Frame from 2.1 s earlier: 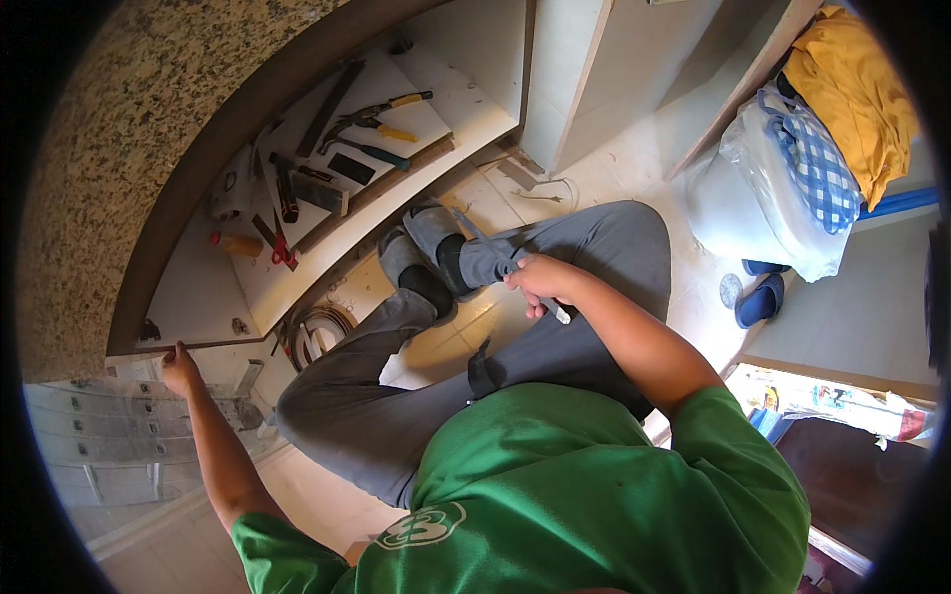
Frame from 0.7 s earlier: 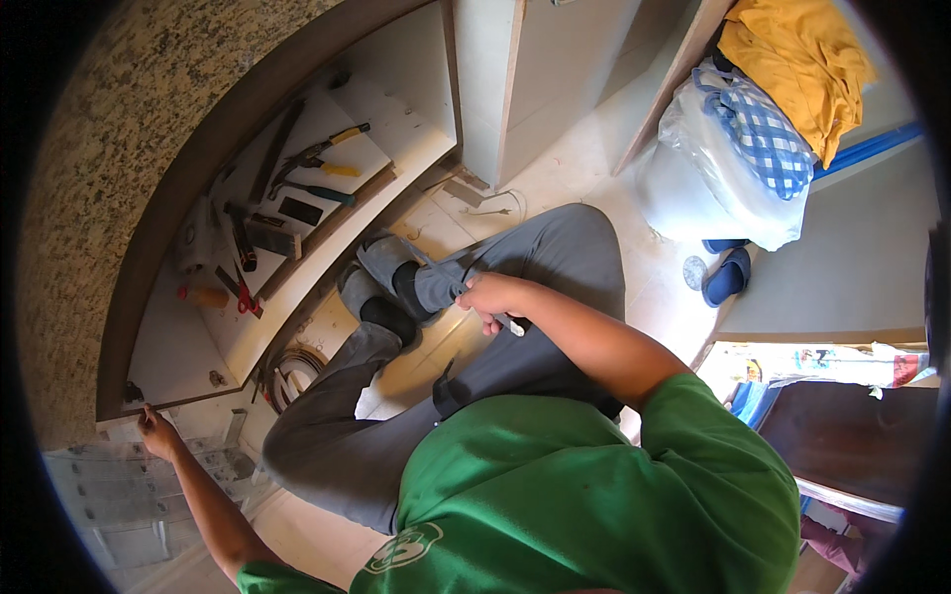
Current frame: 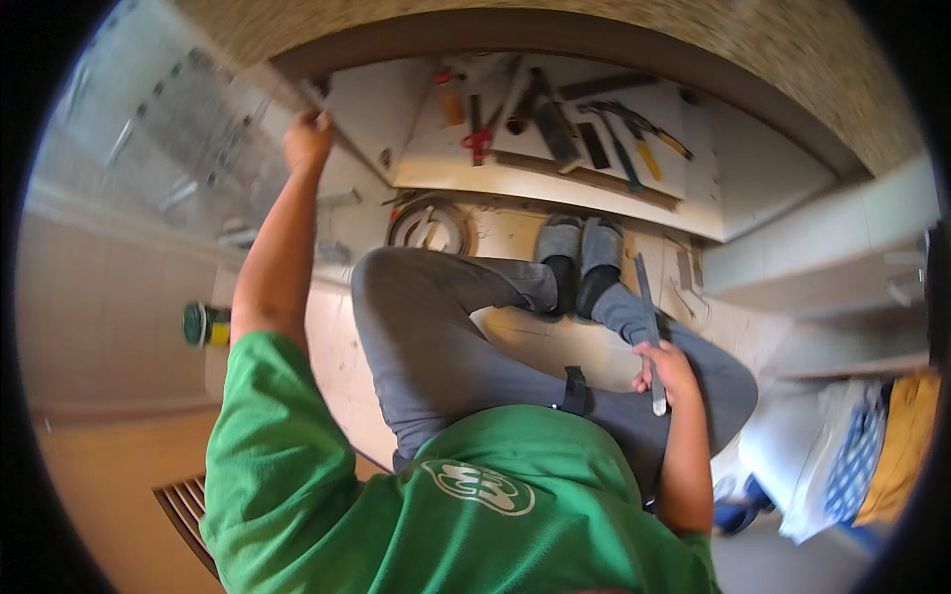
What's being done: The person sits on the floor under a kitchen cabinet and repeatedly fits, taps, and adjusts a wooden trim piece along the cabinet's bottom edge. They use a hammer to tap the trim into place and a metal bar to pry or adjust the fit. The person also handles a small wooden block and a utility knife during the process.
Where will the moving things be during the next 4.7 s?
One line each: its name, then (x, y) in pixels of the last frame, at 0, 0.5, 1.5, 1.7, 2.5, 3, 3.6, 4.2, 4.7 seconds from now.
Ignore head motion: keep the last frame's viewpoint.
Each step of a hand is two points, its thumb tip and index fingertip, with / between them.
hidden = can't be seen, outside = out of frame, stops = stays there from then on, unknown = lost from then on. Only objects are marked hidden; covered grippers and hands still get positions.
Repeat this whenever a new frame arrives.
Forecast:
steel ruler: (651, 330) (732, 333) (747, 317) (749, 319) (750, 311) (748, 317) (748, 307) (503, 175) (469, 185)
left hand: (325, 113)/(313, 114) (351, 128)/(341, 135) (419, 196)/(401, 192) (423, 185)/(411, 190) (417, 147)/(376, 166) (417, 160)/(384, 179) (447, 175)/(436, 185) (495, 181)/(507, 195) (468, 182)/(473, 193)
right hand: (642, 343)/(636, 353) (724, 357)/(719, 359) (763, 368)/(767, 353) (764, 367)/(769, 354) (768, 362)/(773, 350) (766, 366)/(772, 351) (753, 355)/(758, 350) (536, 216)/(536, 220) (562, 165)/(582, 136)

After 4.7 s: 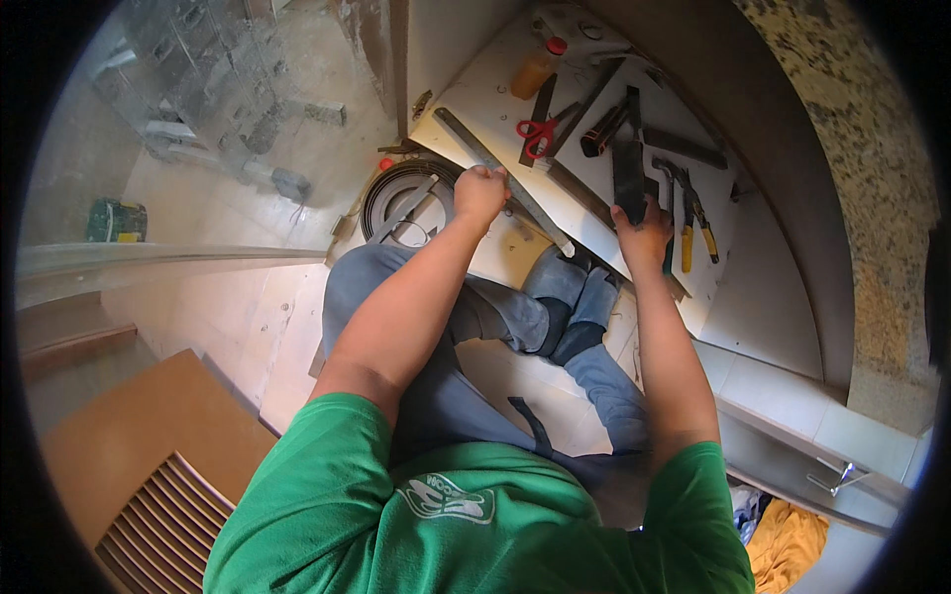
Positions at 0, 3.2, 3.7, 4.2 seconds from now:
steel ruler: (505, 178) (485, 174) stops
wooden sanding block with black face: (629, 181) (413, 135) (415, 135) (420, 166)
left hand: (503, 172)/(502, 187) (429, 141)/(387, 127) (435, 142)/(393, 132) (436, 166)/(397, 169)

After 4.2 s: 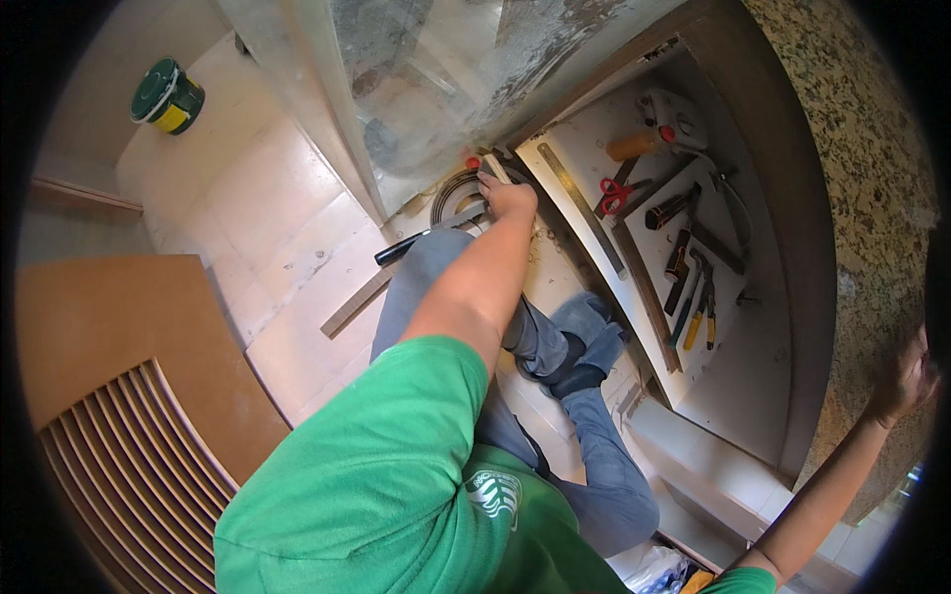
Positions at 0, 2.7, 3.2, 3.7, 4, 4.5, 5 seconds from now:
wooden sanding block with black face: (502, 178) (558, 132) (532, 148) (518, 164) (547, 206) (654, 303) (633, 360)
left hand: (517, 184)/(478, 171) (572, 101)/(534, 91) (540, 111)/(514, 111) (513, 134)/(498, 142) (536, 157)/(516, 169) (678, 274)/(677, 240) (587, 144)/(529, 109)

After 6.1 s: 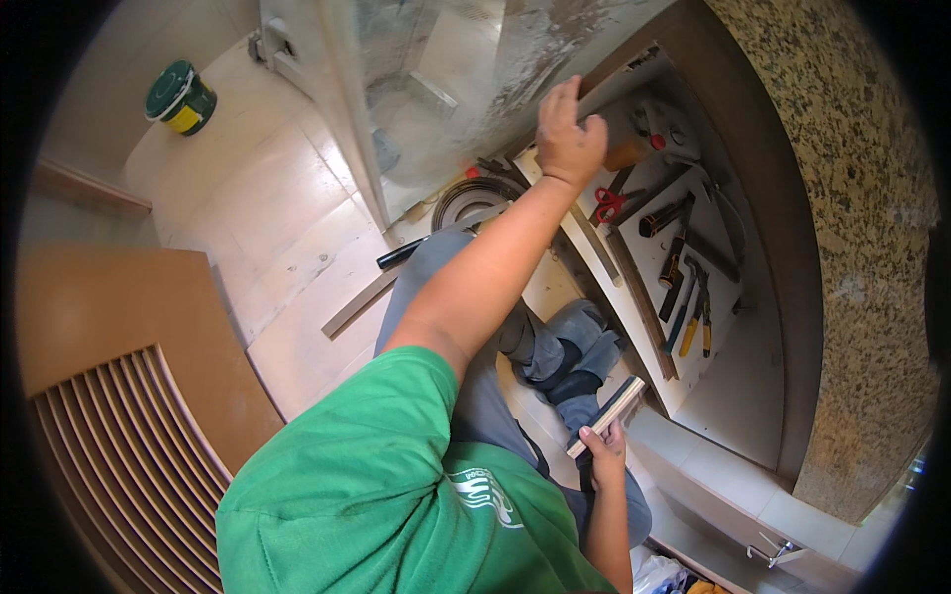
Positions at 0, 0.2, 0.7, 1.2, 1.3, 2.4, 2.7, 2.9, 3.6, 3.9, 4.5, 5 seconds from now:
wooden sanding block with black face: (608, 416) (605, 416) (603, 425) (604, 419) (604, 420) (626, 427) (666, 394) (646, 400) (592, 379) (593, 356) (588, 365) (604, 380)
left hand: (592, 117)/(577, 80) (653, 98)/(618, 45) (556, 134)/(529, 122) (502, 148)/(510, 156) (501, 149)/(511, 156) (536, 152)/(527, 137) (549, 237)/(543, 230) (409, 238)/(412, 241) (311, 269)/(288, 260) stops
right hand: (581, 431)/(598, 408) (581, 433)/(597, 408) (582, 440)/(597, 417) (582, 434)/(596, 414) (582, 436)/(596, 415) (601, 445)/(621, 422) (642, 420)/(667, 388) (625, 426)/(652, 393) (576, 415)/(599, 376) (575, 398)/(596, 358) (584, 396)/(585, 373) (596, 421)/(607, 380)

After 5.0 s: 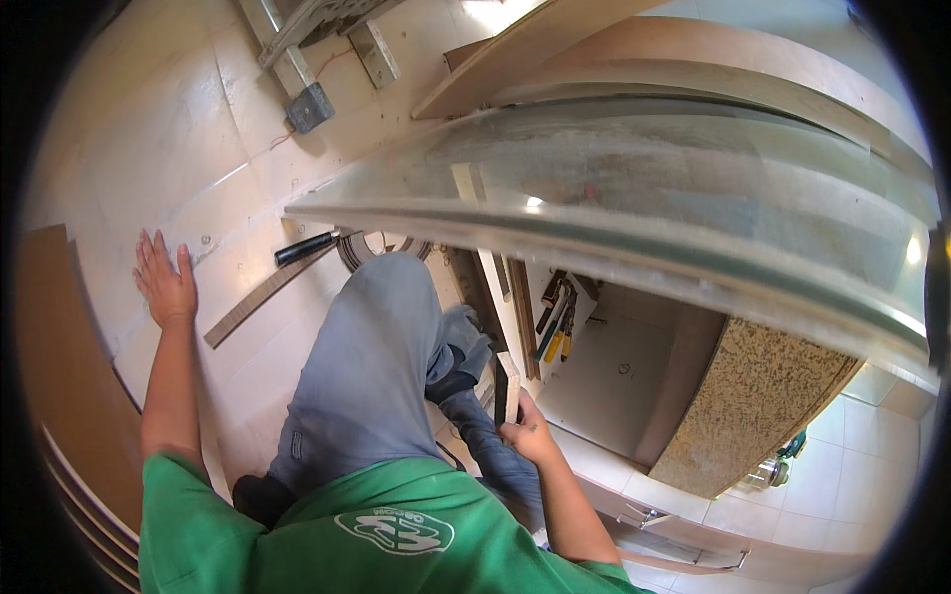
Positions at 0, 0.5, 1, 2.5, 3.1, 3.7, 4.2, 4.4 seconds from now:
wooden sanding block with black face: (507, 395) (549, 462) (515, 442) (528, 278) (536, 290) stops
left hand: (179, 248)/(155, 231) (191, 224)/(161, 205) (358, 260)/(357, 266) (447, 321)/(431, 304) (446, 326)/(422, 298) (442, 314)/(427, 289) (445, 315)/(432, 294) (447, 316)/(436, 296)
right hand: (501, 429)/(504, 392) (532, 482)/(544, 456) (495, 462)/(508, 436) (512, 291)/(535, 284) (469, 391)/(462, 406) (516, 412)/(513, 406) (479, 432)/(475, 429) (453, 441)/(450, 435)

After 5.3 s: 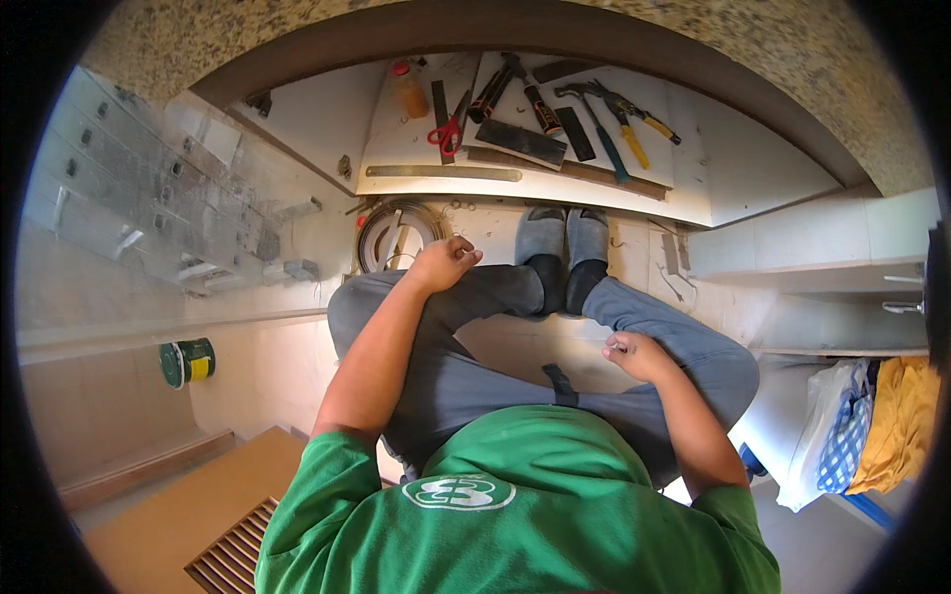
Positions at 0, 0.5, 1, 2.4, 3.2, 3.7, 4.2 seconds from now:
metal file with black handle: (389, 242) (389, 242) (389, 242) (386, 256) (418, 241) (429, 250) (367, 240)
left hand: (479, 254)/(468, 253) (484, 257)/(472, 254) (488, 254)/(476, 253) (392, 269)/(384, 260) (424, 196)/(415, 177) (420, 208)/(396, 206) (381, 209)/(375, 205)
right hand: (603, 353)/(607, 346) (609, 351)/(613, 346) (613, 350)/(616, 345) (615, 345)/(620, 341) outside (491, 301)/(499, 257) (407, 269)/(402, 251)

